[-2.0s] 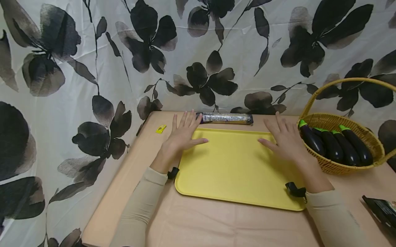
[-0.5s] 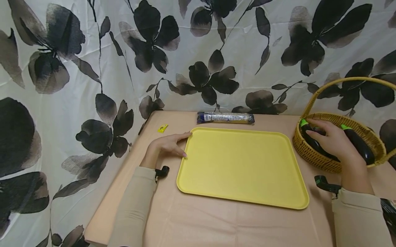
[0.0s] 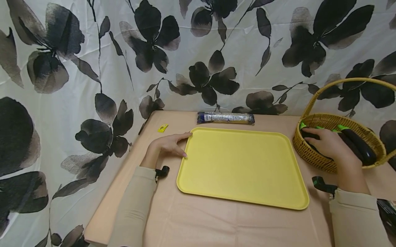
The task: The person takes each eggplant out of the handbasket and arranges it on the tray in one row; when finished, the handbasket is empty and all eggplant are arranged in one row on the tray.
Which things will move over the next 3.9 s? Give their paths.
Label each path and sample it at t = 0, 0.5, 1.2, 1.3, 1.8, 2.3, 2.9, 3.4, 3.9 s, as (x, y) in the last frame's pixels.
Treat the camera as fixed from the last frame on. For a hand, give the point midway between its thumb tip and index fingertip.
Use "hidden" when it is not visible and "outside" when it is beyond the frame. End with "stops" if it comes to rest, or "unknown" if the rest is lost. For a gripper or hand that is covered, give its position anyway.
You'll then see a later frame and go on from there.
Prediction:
small dark purple eggplant: (313, 140) (318, 134) (315, 127) (311, 126) (277, 128) (247, 137) (228, 142) (216, 150) (204, 151)
right hand: (305, 133) (311, 127) (314, 114) (310, 113) (274, 121) (242, 133) (223, 139) (209, 148) (197, 149)

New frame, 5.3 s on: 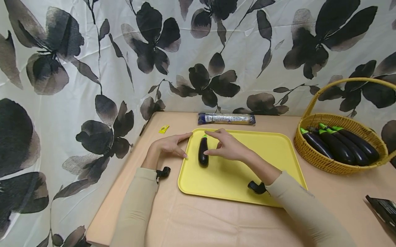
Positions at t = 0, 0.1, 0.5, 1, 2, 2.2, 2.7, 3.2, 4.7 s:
dark purple eggplant: (338, 147) (338, 147) (338, 147) (338, 147) (338, 147) (338, 147) (338, 147) (334, 148) (332, 130)
right hand: (204, 142) (209, 140) (234, 134) (257, 130) (306, 129) (314, 130) (327, 135) (332, 138) (324, 126)

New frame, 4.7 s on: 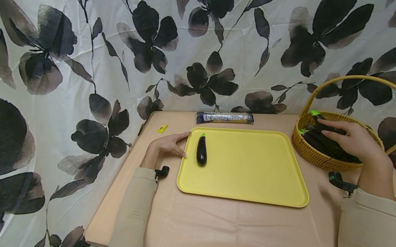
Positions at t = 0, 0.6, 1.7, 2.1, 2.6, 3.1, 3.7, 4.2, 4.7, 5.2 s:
dark purple eggplant: (329, 129) (310, 126) (266, 128) (251, 130) (233, 135) (220, 147) (214, 152) stops
right hand: (321, 125) (305, 120) (264, 124) (249, 127) (229, 131) (215, 144) (211, 148) (210, 150) (210, 152) (215, 147)

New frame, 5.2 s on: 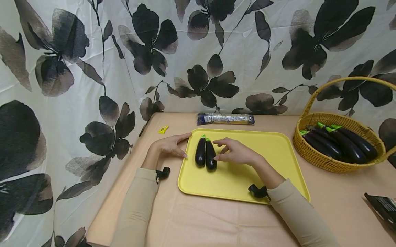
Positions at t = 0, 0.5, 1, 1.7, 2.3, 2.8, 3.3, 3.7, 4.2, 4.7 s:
dark purple eggplant: (348, 146) (348, 146) (348, 146) (348, 146) (348, 146) (348, 146) (344, 147) (344, 146) (343, 145) (337, 138)
right hand: (213, 150) (231, 135) (255, 126) (295, 117) (321, 122) (340, 130) (341, 140) (344, 144) (342, 142) (336, 135)

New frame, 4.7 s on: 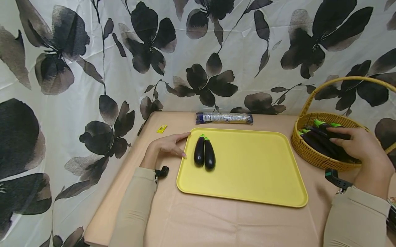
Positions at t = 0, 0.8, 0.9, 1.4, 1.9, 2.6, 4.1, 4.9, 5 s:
dark purple eggplant: (335, 136) (318, 129) (315, 128) (298, 123) (273, 122) (247, 129) (223, 149) (219, 154) (219, 154)
right hand: (334, 133) (314, 125) (311, 124) (295, 120) (270, 120) (244, 128) (219, 148) (217, 153) (217, 152)

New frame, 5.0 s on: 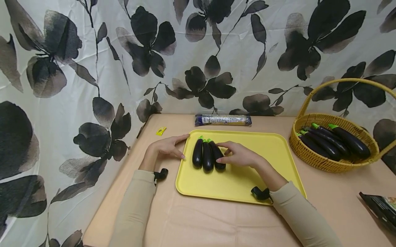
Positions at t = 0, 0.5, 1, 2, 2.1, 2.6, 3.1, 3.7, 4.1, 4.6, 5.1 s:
dark purple eggplant: (351, 141) (351, 141) (351, 141) (351, 141) (351, 141) (351, 146) (351, 150) (351, 151) (348, 150) (341, 149) (334, 143)
right hand: (216, 153) (225, 140) (240, 131) (293, 121) (299, 121) (321, 126) (339, 134) (341, 138) (339, 140) (338, 139) (335, 129)

